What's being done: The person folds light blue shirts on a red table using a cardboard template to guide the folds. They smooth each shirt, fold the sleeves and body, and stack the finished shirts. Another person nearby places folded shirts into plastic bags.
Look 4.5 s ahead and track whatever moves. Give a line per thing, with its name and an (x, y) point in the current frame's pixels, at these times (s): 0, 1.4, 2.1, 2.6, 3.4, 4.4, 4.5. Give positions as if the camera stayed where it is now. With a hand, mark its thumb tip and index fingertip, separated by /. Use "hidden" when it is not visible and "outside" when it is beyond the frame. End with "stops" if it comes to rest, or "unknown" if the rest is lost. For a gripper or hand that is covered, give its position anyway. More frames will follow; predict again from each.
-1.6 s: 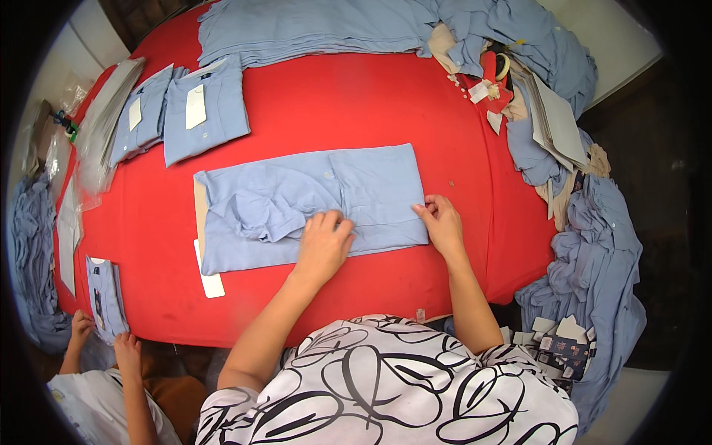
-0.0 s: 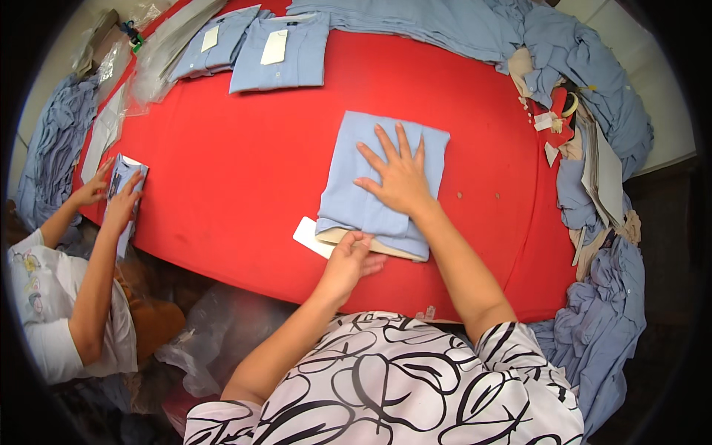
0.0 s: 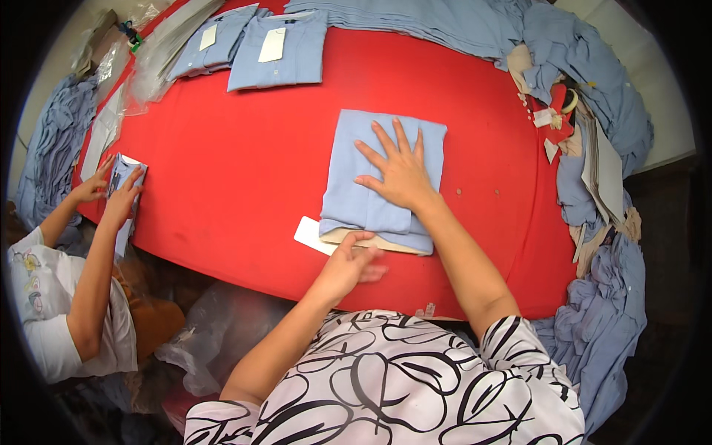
light blue shirt folded around cardboard: (384, 181) (387, 183) (388, 186) (385, 189) (385, 190) (346, 212) (344, 201)
left hand: (373, 242)/(374, 243) (343, 241)/(336, 236) (352, 238)/(337, 224) (352, 227)/(336, 176) (341, 245)/(324, 225) (276, 167)/(284, 158) (294, 133)/(296, 127)
right hand: (359, 179)/(361, 143) (431, 235)/(441, 246) (423, 241)/(437, 247) (424, 238)/(449, 222) (429, 251)/(448, 245) (462, 165)/(455, 149) (430, 141)/(426, 132)

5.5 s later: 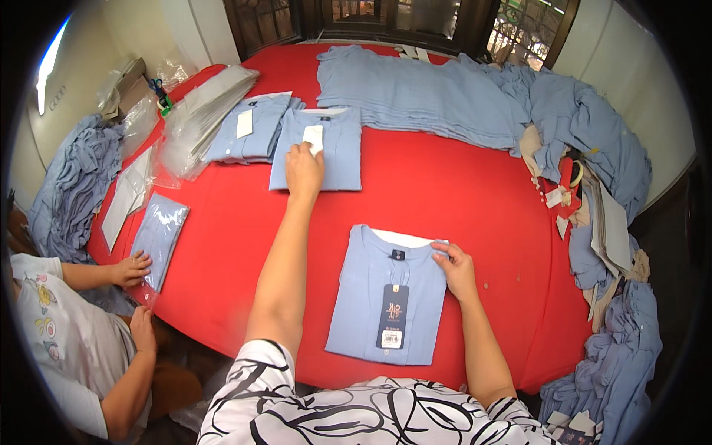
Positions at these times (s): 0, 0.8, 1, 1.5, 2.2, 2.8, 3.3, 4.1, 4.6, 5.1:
light blue shirt folded around cardboard: (389, 296) (389, 296) (389, 296) (393, 294) (340, 153) (323, 151) (323, 151) (317, 149) (332, 178) (337, 219)
folded light blue shirt with tag: (326, 150) (326, 150) (326, 150) (326, 150) (326, 150) (326, 150) (326, 150) (308, 181) (323, 219) (326, 274)
left hand: (324, 158)/(310, 152) (338, 184)/(323, 186) (349, 242)/(333, 243) (368, 241)/(358, 234) (298, 122)/(294, 114) (254, 130)/(236, 129) (240, 130)/(231, 120) (231, 130)/(226, 132) (298, 194)/(297, 203) (240, 150)/(240, 157)
right hand: (434, 258)/(433, 246) (436, 258)/(436, 244) (438, 265)/(436, 244) (437, 273)/(436, 242) (356, 130)/(355, 108) (345, 142)/(357, 139) (343, 145)/(347, 144) (338, 146)/(348, 141) (358, 181)/(373, 155) (368, 230)/(387, 194)

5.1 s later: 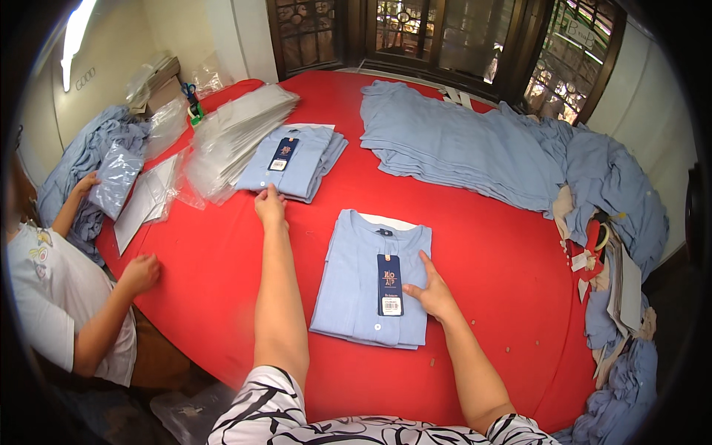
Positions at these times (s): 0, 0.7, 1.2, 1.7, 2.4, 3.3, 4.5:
light blue shirt folded around cardboard: (375, 278) (396, 301) stops
folded light blue shirt with tag: (286, 160) (279, 211) (279, 269) (282, 275) stops
left hand: (272, 181)/(270, 187) (258, 239)/(255, 236) (230, 259)/(229, 253) (258, 218)/(258, 215) (250, 205)/(247, 209) (320, 239)/(319, 222) (256, 223)/(251, 212)
right hand: (401, 288)/(423, 252) (430, 294)/(445, 259) (372, 253)/(372, 231) (319, 230)/(322, 223) (323, 231)/(328, 224) (329, 238)/(329, 228) (320, 232)/(320, 222)

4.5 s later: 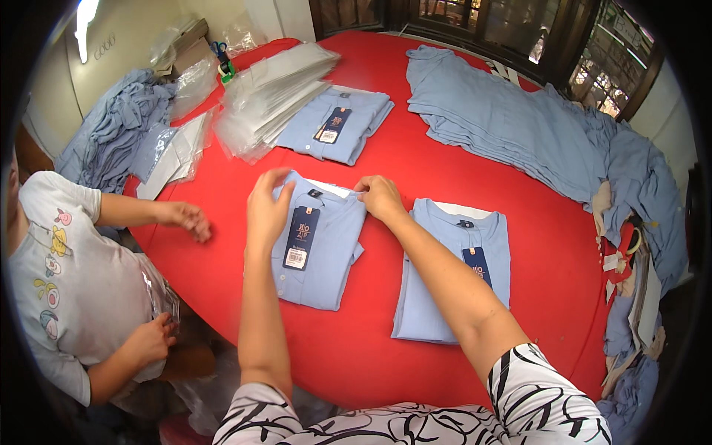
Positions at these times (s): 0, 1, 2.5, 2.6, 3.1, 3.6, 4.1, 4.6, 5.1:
light blue shirt folded around cardboard: (451, 273) (450, 275) (333, 113) stops
folded light blue shirt with tag: (314, 239) (178, 253) stops
light blue long-sleeved shirt: (501, 115) (501, 115) (505, 113) (506, 127) (451, 325) (467, 340) (474, 353) (489, 364) (504, 343)
left hand: (292, 184)/(286, 171) (416, 240)/(415, 208) (406, 228)/(406, 221) (400, 257)/(401, 249) (443, 275)/(445, 255) (364, 440)/(359, 427) (511, 281)/(501, 269) (538, 302)/(531, 304) (350, 106)/(341, 83)
right hand: (359, 197)/(359, 186) (483, 290)/(494, 252) (522, 148)/(526, 150) (518, 188)/(522, 191) (481, 356)/(491, 336) (562, 281)/(568, 276) (550, 372)/(545, 375) (543, 378)/(542, 376) (655, 312)/(652, 297)

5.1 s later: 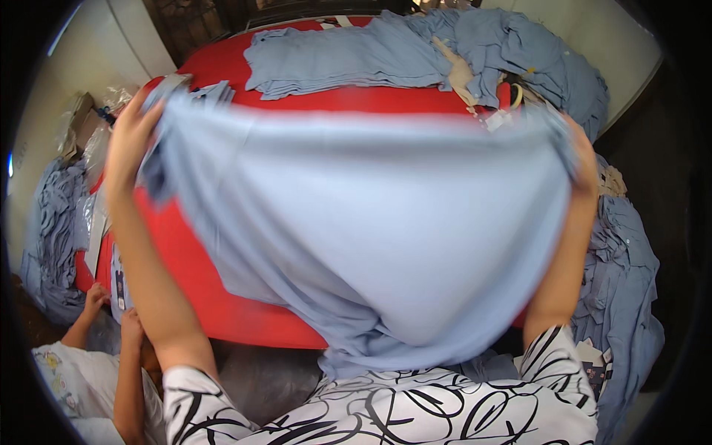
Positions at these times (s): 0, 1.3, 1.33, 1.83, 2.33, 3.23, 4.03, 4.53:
light blue long-sleeved shirt: (373, 222) (349, 228) (349, 228) (347, 219) (356, 210) (360, 214) (314, 263) (316, 221)
cardboard template sheet: (576, 145) (576, 145) (576, 145) (576, 145) (576, 145) (581, 143) (287, 147) (250, 231)
left hand: (160, 104)/(158, 94) (258, 249)/(245, 231) (255, 243)/(242, 225) (264, 165)/(250, 148) (234, 218)/(225, 201) (203, 284)/(196, 283) (207, 287)/(200, 286) (208, 283)/(202, 280)
right hand: (559, 128)/(545, 117) (454, 228)/(463, 211) (454, 225)/(463, 207) (431, 126)/(443, 114) (471, 186)/(483, 167) (571, 156)/(584, 156) (412, 129)/(398, 120) (288, 178)/(282, 177)

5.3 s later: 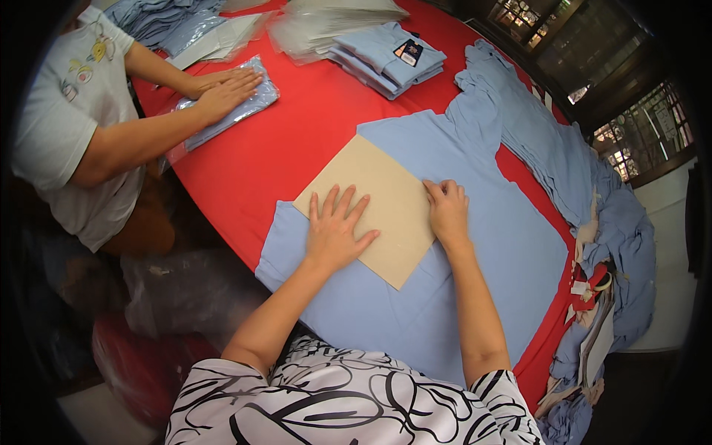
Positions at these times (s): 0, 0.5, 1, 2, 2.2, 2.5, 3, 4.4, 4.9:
light blue long-sleeved shirt: (428, 273) (428, 273) (440, 259) (425, 278) (428, 287) (439, 293) (430, 309) (421, 309) (423, 306)
cardboard template sheet: (367, 209) (372, 207) (334, 174) stops
left hand: (376, 232)/(368, 197) (374, 232)/(368, 196) (374, 233)/(368, 194) (342, 210)/(360, 183) (347, 216)/(369, 197) (340, 228)/(359, 198) (334, 222)/(360, 200) (341, 233)/(354, 204) (340, 238)/(348, 203)
right hand: (433, 197)/(429, 185) (426, 200)/(427, 185) (484, 154)/(497, 151) (415, 210)/(404, 188) (523, 244)/(521, 227) (560, 333)/(564, 331) (527, 335)/(538, 327) (461, 309)/(474, 293) (385, 361)/(385, 347)

